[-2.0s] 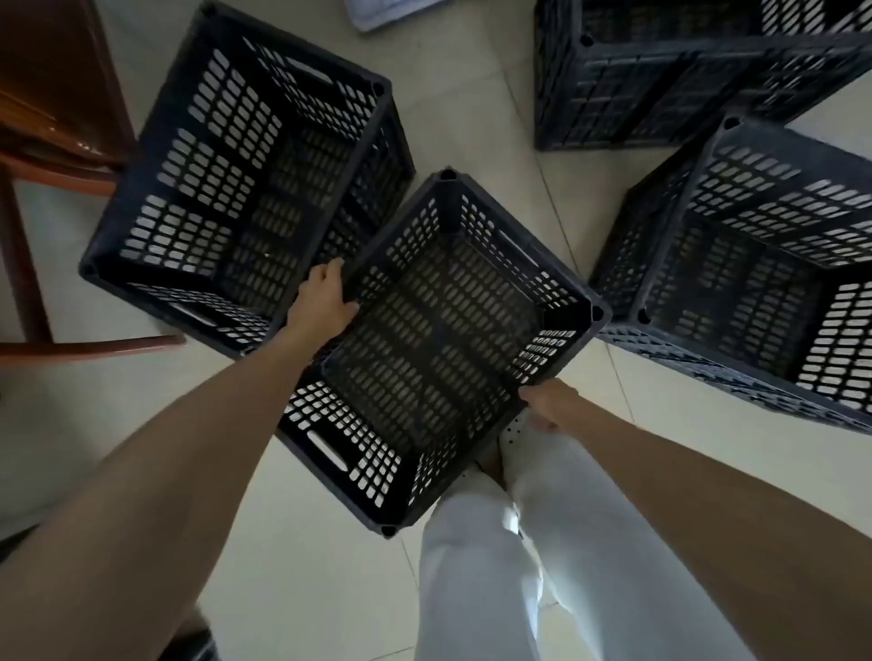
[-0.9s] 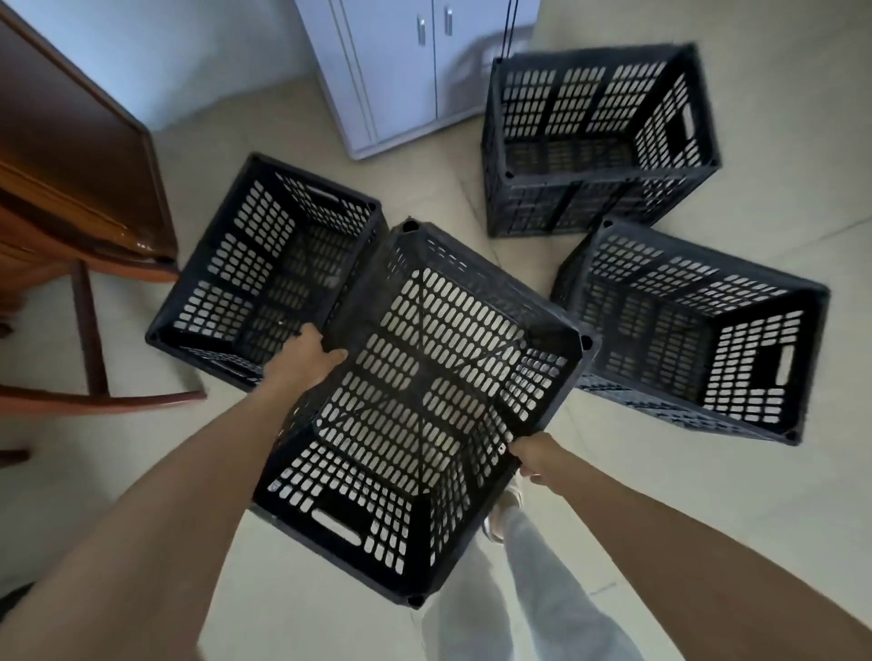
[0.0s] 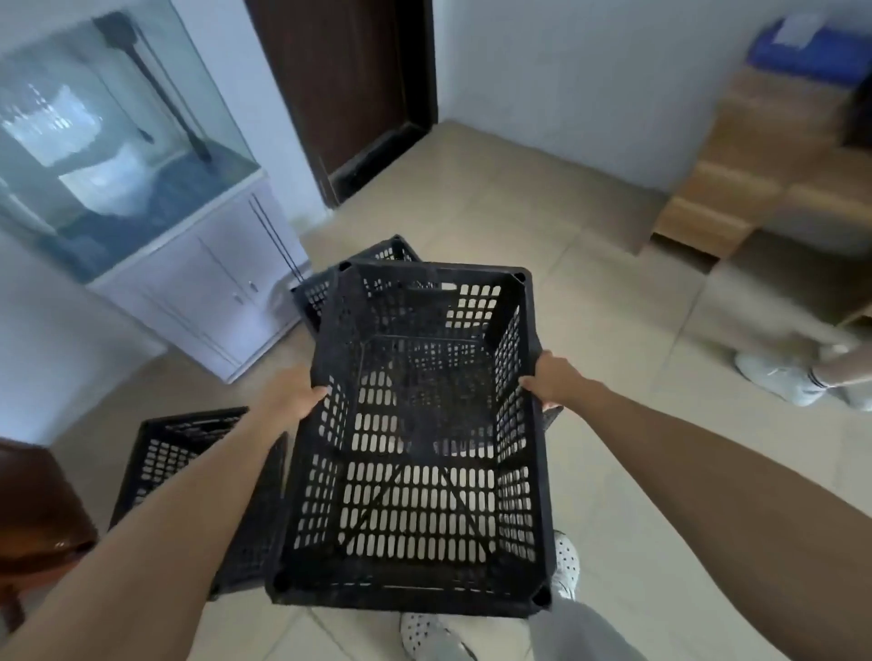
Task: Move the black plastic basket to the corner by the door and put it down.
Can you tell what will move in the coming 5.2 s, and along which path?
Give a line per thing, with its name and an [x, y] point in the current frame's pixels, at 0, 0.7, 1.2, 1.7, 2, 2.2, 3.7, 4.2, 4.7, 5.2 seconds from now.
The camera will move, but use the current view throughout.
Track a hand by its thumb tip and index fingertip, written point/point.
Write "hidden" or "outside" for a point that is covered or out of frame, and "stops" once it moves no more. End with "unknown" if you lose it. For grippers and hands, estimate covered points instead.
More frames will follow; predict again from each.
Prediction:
black plastic basket: [420, 433] [631, 284] [613, 192] [589, 108] [567, 73] [552, 51] [539, 102] [536, 118] [535, 113] [534, 63]
left hand: [324, 387]/[315, 376] [558, 231]/[526, 229] [545, 153]/[526, 158] [519, 97]/[507, 104] [498, 72]/[487, 80] [487, 53]/[477, 60] [516, 122]/[513, 131] [516, 140]/[512, 147] [516, 129]/[514, 132] [499, 72]/[497, 77]
right hand: [520, 375]/[541, 374] [736, 255]/[745, 272] [699, 178]/[702, 187] [646, 96]/[644, 104] [611, 59]/[607, 68] [585, 37]/[586, 41] [556, 91]/[555, 92] [546, 101]/[544, 106] [543, 102]/[545, 104] [528, 52]/[525, 53]

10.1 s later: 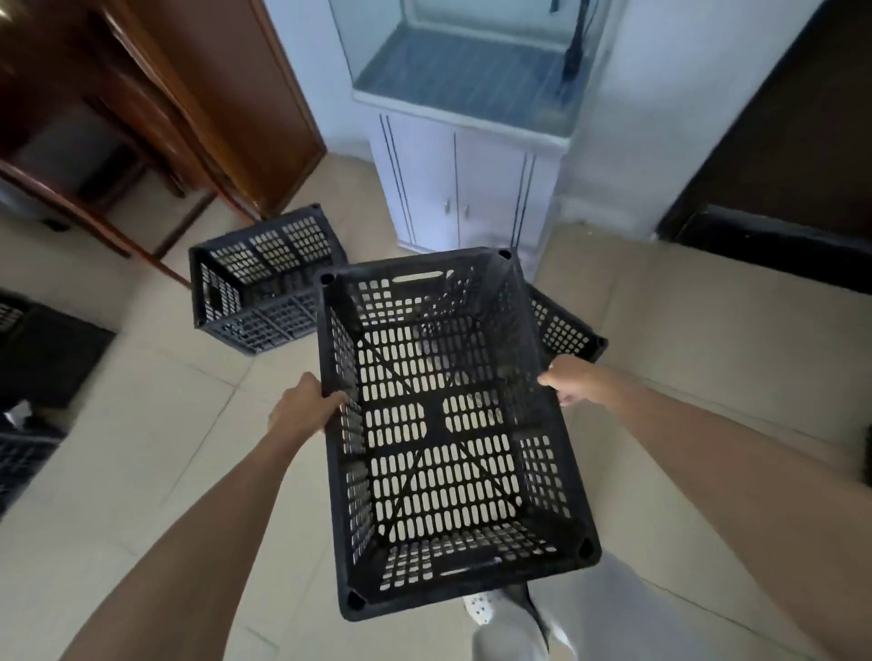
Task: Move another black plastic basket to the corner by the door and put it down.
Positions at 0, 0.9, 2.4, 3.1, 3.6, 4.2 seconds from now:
black plastic basket: [447, 425] [801, 351] outside outside outside outside
left hand: [343, 392]/[318, 397] [828, 216]/[801, 213] outside outside outside outside
right hand: [543, 381]/[544, 381] outside outside outside outside outside

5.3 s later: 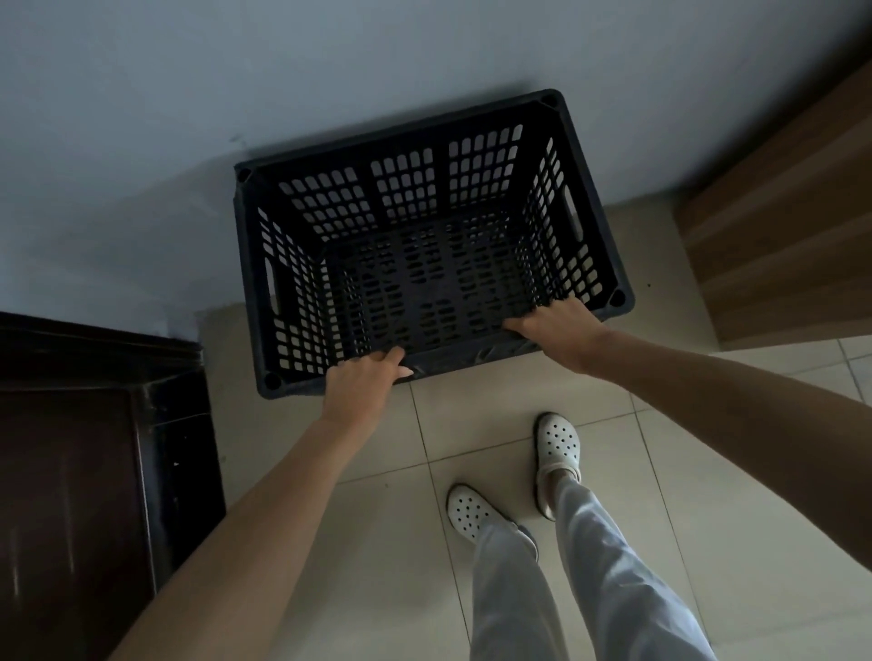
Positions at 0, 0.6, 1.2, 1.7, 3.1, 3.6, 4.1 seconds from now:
black plastic basket: [429, 252] [437, 246] [450, 240] [454, 242] [444, 238] [454, 238] [457, 231]
left hand: [407, 372]/[394, 353] [413, 368]/[410, 352] [427, 358]/[422, 341] [434, 359]/[426, 346] [545, 316]/[543, 271] [519, 161]/[522, 106] [505, 157]/[507, 97]
right hand: [542, 324]/[498, 305] [556, 330]/[514, 313] [568, 321]/[522, 306] [575, 319]/[531, 309] [572, 293]/[560, 248] [560, 163]/[572, 103] [553, 173]/[557, 102]

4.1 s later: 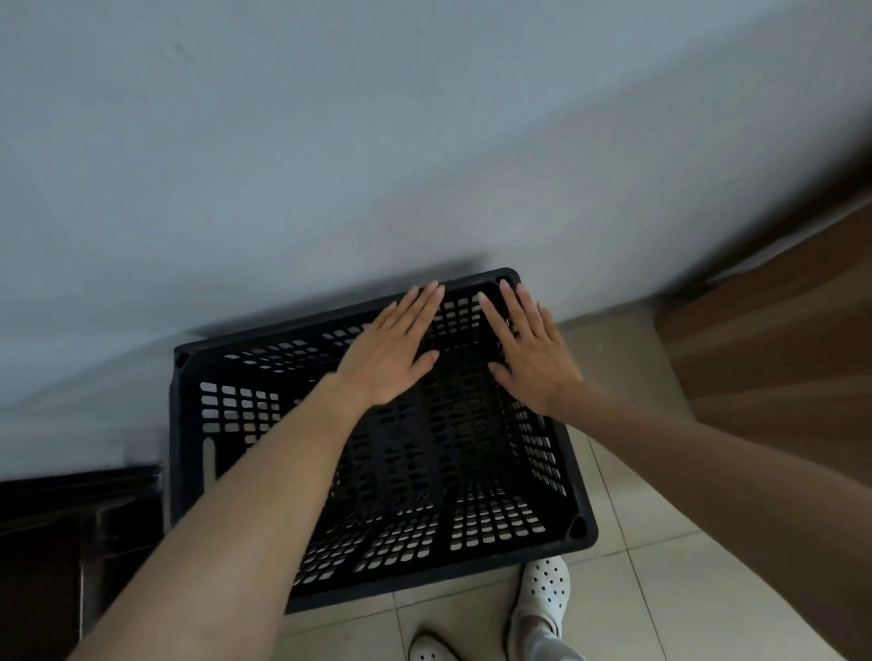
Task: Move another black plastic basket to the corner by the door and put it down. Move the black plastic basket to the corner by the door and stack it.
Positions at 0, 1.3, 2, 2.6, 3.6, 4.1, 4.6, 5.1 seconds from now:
black plastic basket: [381, 436] [415, 378] stops
left hand: [436, 350]/[436, 291] [229, 541]/[251, 488] outside unknown
right hand: [491, 360]/[489, 294] [151, 450]/[135, 405] [51, 602]/[57, 563] unknown

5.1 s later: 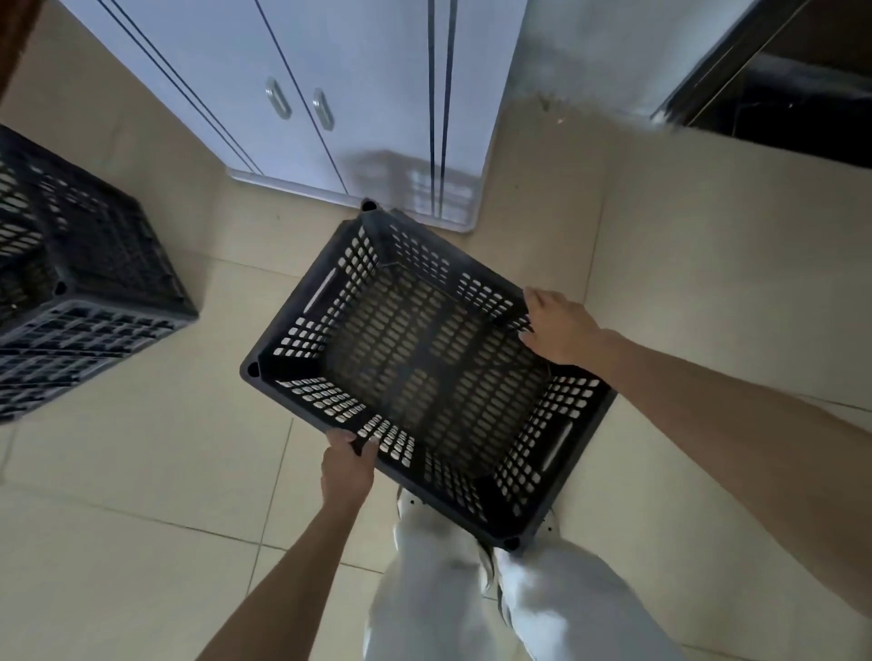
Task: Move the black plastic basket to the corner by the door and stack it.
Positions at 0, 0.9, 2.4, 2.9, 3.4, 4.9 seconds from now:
black plastic basket: [433, 375] [576, 438] hidden hidden hidden hidden
left hand: [371, 441]/[351, 443] [417, 493]/[369, 436] unknown
right hand: [519, 329]/[528, 283] [721, 352]/[722, 349] unknown

